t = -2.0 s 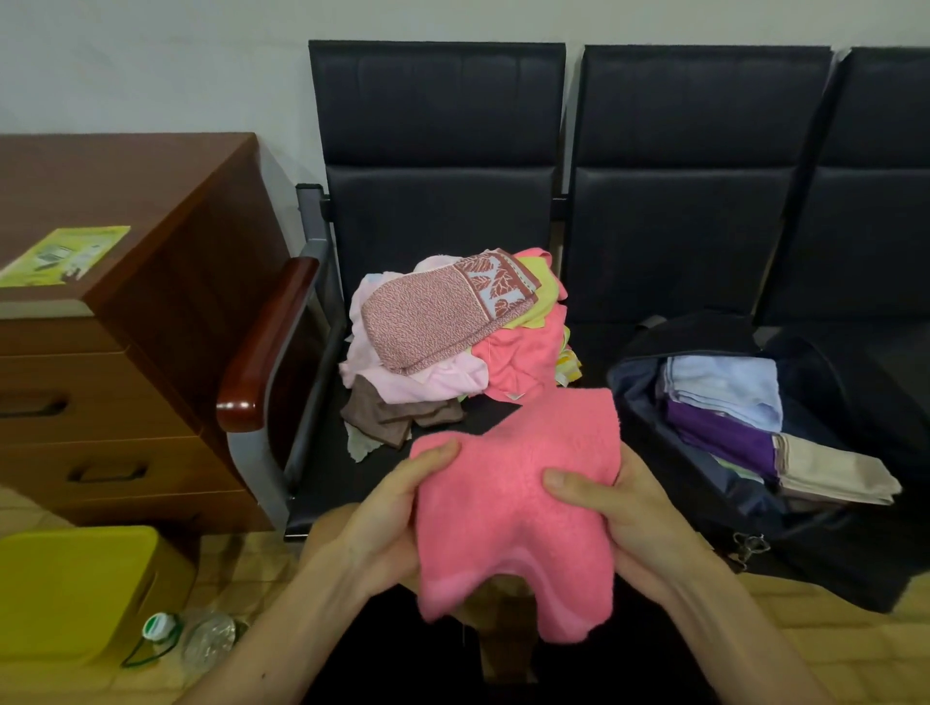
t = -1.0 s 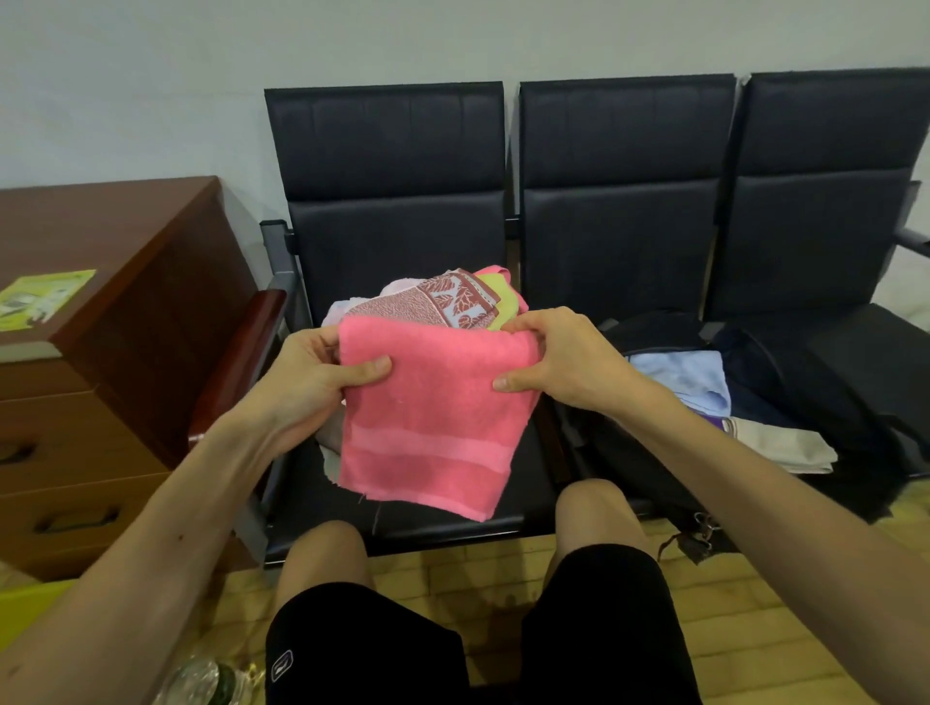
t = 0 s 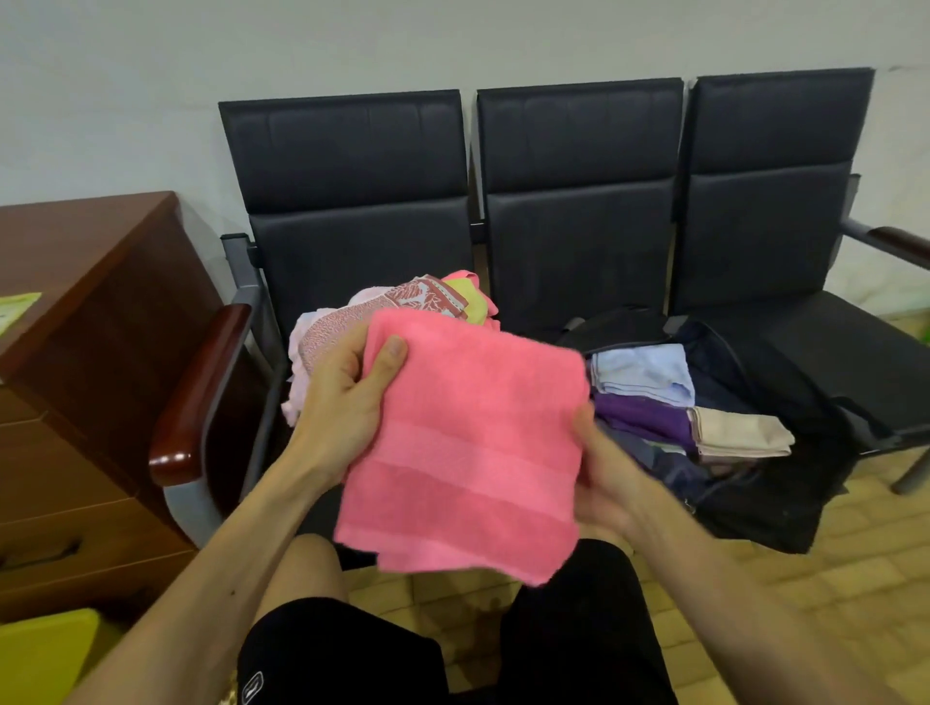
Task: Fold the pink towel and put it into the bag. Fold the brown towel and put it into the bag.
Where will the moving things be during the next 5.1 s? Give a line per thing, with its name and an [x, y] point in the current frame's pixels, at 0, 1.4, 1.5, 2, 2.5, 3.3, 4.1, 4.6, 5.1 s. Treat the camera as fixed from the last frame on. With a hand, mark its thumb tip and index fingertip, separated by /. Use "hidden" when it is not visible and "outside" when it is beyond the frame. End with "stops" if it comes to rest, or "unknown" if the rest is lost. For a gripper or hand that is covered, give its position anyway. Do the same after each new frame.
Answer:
bright pink towel: [465, 443] [649, 375] [646, 374] [645, 369] stops
brown towel: [335, 447] [335, 447] [335, 447] [335, 447] [335, 447] [330, 438] [372, 321] [436, 403] [418, 411]
left hand: [402, 335]/[419, 335] [626, 373]/[613, 344] [620, 372]/[608, 342] [620, 369]/[608, 347] [417, 395]/[420, 389] [380, 425]/[381, 430] [355, 226]/[347, 210] [299, 372]/[323, 366] [283, 353]/[298, 372]
right hand: [582, 423]/[507, 422] [670, 371]/[669, 353] [666, 368]/[664, 348] [667, 366]/[681, 362] [467, 411]/[465, 405] [402, 450]/[400, 440] [385, 163]/[391, 168] [384, 201]/[399, 228] [521, 306]/[513, 324]

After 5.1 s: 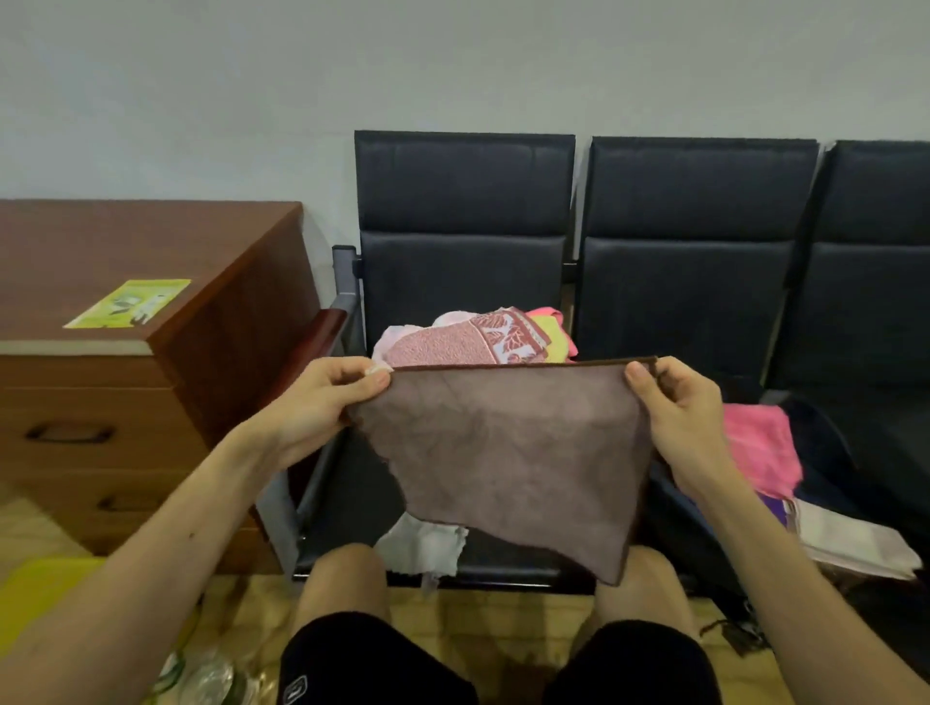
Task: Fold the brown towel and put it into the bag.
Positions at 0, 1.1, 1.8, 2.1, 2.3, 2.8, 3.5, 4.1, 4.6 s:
brown towel: [509, 454] [487, 529] [506, 494] [510, 494] [477, 500] [466, 552] [466, 542] [464, 499] [450, 502]
left hand: [395, 375]/[402, 394] [479, 454]/[481, 441] [474, 441]/[491, 425] [442, 413]/[454, 399] [428, 401]/[437, 391] [406, 393]/[432, 405] [443, 486]/[449, 482] [416, 454]/[423, 442] [446, 457]/[452, 429]
right hand: [628, 365]/[617, 382] [509, 456]/[507, 456] [534, 434]/[545, 422] [528, 404]/[520, 398] [503, 458]/[500, 434] [481, 493]/[473, 475] [500, 526]/[495, 512] [540, 522]/[555, 511] [498, 451]/[484, 455]

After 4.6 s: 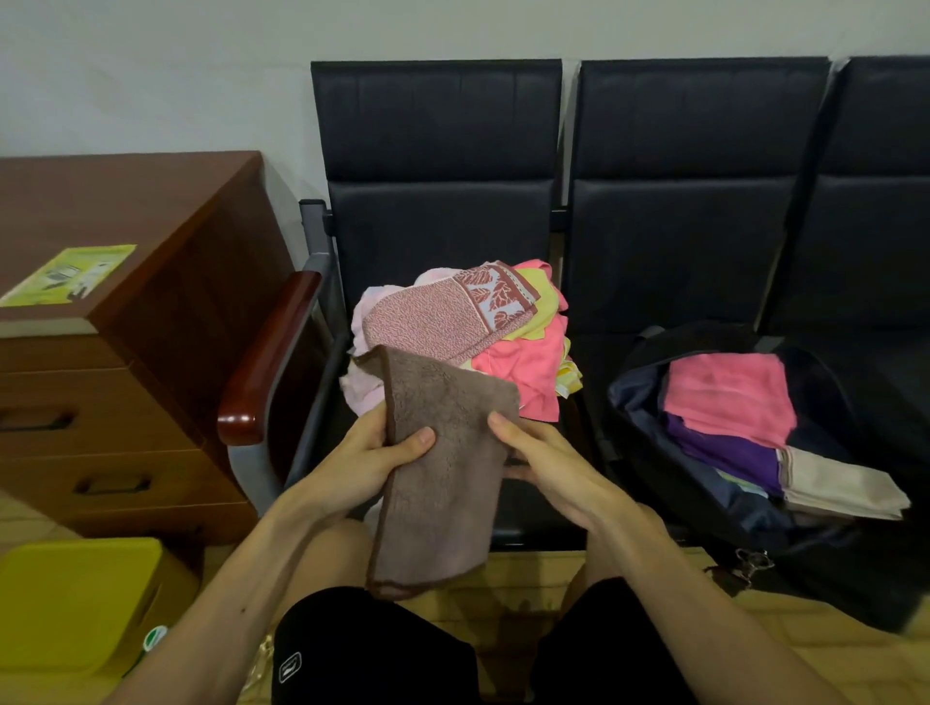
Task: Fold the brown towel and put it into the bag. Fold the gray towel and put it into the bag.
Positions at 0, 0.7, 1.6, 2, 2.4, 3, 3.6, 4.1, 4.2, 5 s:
brown towel: [440, 468] [501, 454] [494, 453] [513, 485] [540, 507] [628, 528] [735, 436] [709, 442] [707, 441] [720, 440]
gray and purple cloth: [411, 501] [411, 501] [411, 501] [411, 501] [411, 501] [411, 501] [411, 501] [411, 501] [411, 501] [420, 519]
left hand: [428, 431]/[434, 400] [410, 396]/[454, 405] [409, 377]/[459, 382] [480, 485]/[490, 469] [477, 499]/[519, 488] [550, 496]/[586, 504] [698, 438]/[710, 421] [681, 436]/[689, 427] [681, 435]/[688, 426] [426, 480]/[427, 479]
right hand: [484, 421]/[471, 425] [551, 392]/[535, 398] [525, 437]/[511, 409] [538, 488]/[532, 455] [589, 499]/[569, 478] [702, 499]/[654, 506] [757, 445]/[769, 432] [729, 453]/[742, 439] [730, 452]/[744, 439] [460, 486]/[456, 475]

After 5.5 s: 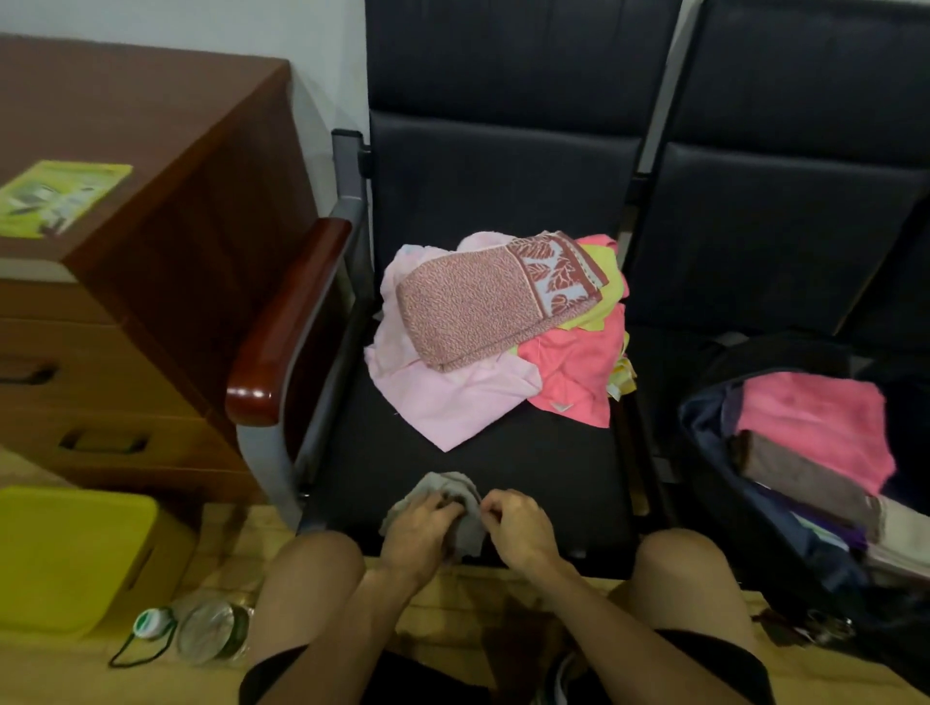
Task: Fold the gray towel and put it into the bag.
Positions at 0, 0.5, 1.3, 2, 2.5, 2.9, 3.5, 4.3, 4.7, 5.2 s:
gray and purple cloth: [445, 509] [474, 523] [543, 505] [575, 561] [745, 546] [755, 589] [706, 694] [727, 627] outside outside
left hand: [455, 534]/[464, 499] [474, 478]/[482, 485] [616, 427]/[588, 443] [582, 534]/[583, 537] [613, 437]/[713, 531] [635, 416]/[715, 510] [738, 495]/[770, 497] [679, 582]/[699, 559] [739, 568]/[856, 649] [889, 632]/[901, 602]
right hand: [485, 510]/[480, 509] [470, 507]/[485, 488] [664, 537]/[630, 511] [644, 555]/[623, 517] [911, 498]/outside outside outside/[663, 632] [777, 604]/[743, 552] outside outside

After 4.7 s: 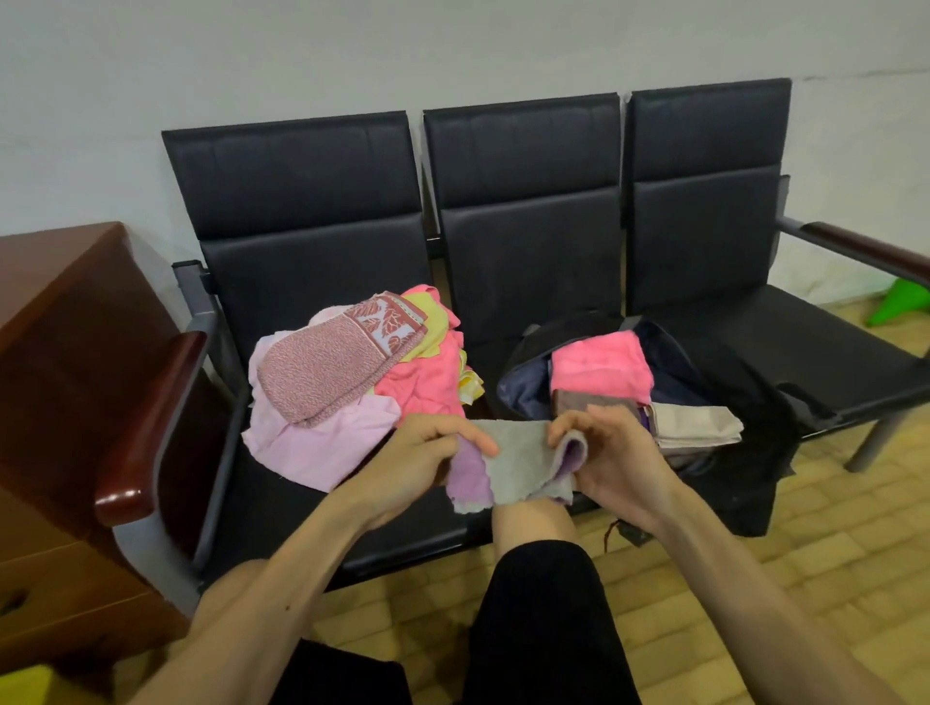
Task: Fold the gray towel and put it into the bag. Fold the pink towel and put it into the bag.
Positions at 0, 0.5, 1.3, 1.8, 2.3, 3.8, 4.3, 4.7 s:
gray and purple cloth: [513, 462] [609, 457] [687, 418] [681, 406] [671, 416] stops
dusty pink leaf-patterned towel: [339, 356] [339, 356] [339, 356] [339, 356] [339, 356] [337, 260] [292, 166] [375, 223]
left hand: [456, 448]/[496, 455] [594, 465]/[593, 443] [662, 416]/[668, 408] [658, 390]/[661, 389] [399, 366]/[397, 367] [307, 135]/[301, 151] outside outside
right hand: [565, 417]/[554, 445] [627, 468]/[631, 462] [694, 420]/[698, 411] [704, 392]/[703, 388] [435, 362]/[432, 354] [330, 142]/[348, 168] [291, 24]/[306, 43] outside

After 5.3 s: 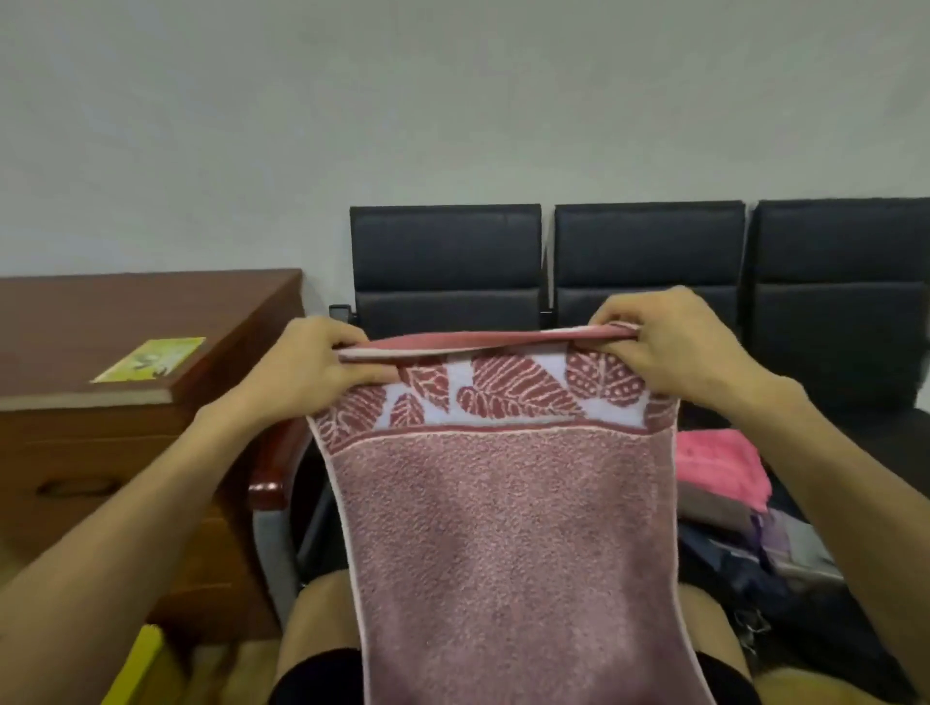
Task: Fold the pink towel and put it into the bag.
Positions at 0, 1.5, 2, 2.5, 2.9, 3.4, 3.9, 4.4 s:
dusty pink leaf-patterned towel: [509, 516] [503, 586] [501, 590] [486, 571] [491, 537] [512, 545] [485, 589] [517, 577]
left hand: [395, 369]/[378, 368] [457, 513]/[456, 516] [496, 517]/[505, 515] [469, 509]/[483, 492] [454, 437]/[464, 435] [498, 530]/[496, 497] [465, 466]/[479, 476] [472, 510]/[487, 503]
right hand: [593, 335]/[587, 332] [536, 520]/[533, 538] [499, 522]/[487, 524] [496, 486]/[474, 500] [517, 446]/[510, 437] [519, 423]/[507, 422] [495, 592]/[492, 562] [546, 467]/[514, 474]

